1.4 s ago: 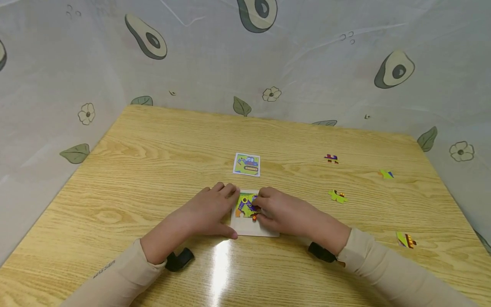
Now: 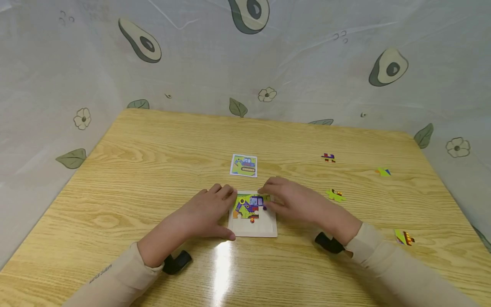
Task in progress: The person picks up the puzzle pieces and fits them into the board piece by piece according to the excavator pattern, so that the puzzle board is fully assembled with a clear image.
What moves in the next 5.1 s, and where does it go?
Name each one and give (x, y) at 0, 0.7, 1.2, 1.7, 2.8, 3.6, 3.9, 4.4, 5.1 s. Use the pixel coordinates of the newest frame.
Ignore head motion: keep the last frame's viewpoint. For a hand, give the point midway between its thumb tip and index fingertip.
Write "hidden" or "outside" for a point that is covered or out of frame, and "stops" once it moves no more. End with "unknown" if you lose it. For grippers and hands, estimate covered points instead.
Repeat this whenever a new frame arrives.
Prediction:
red and purple puzzle piece: (328, 157) (328, 157) (329, 157) (330, 157) (323, 154) (273, 198) (267, 208) (265, 211) (264, 211)
right hand: (268, 198) (333, 160) (333, 159) (334, 160) (327, 157) (281, 200) (274, 209) (270, 215) (270, 215)

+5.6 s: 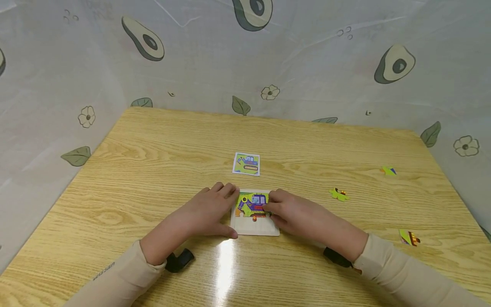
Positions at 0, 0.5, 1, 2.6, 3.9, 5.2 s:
green puzzle piece with blue corner: (389, 171) (389, 171) (389, 171) hidden (384, 175) (326, 184)
right hand: (272, 215) (271, 214) (294, 199) unknown

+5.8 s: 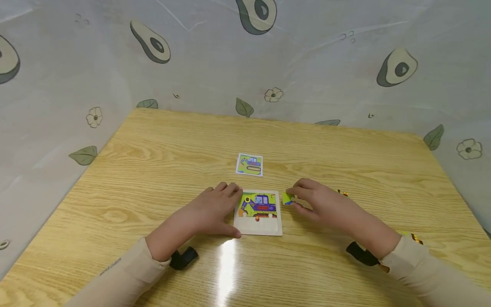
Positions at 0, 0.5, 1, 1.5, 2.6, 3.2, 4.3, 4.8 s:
green puzzle piece with blue corner: (288, 199) (256, 221) (246, 223) stops
right hand: (294, 201) (263, 220) (253, 223) (251, 226) (252, 228) (252, 229) (341, 201) (345, 198)

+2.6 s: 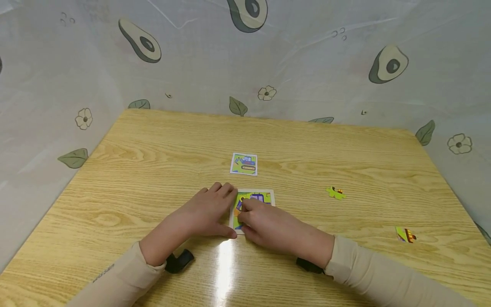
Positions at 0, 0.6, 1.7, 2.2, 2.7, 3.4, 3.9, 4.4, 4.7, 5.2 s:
green edge puzzle piece with tabs: (335, 193) (335, 193) (336, 193) (336, 193) (338, 193) (334, 189) (301, 200) (271, 211) (256, 220) (253, 223)
right hand: (248, 228) (247, 228) (335, 198) (339, 195) (340, 196) (338, 193) (307, 202) (277, 212) (263, 220) (260, 224)

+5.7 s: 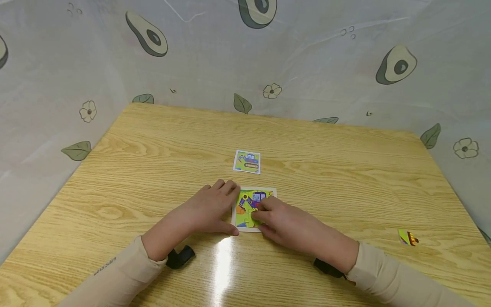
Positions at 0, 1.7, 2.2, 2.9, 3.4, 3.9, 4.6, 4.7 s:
green corner puzzle piece with orange wheels: (408, 238) (408, 238) (408, 238) (398, 225) (396, 224) (391, 222) (382, 211) (372, 209)
right hand: (262, 224) (327, 214) (403, 241) (399, 228) (395, 225) (391, 224) (384, 217) (375, 216)

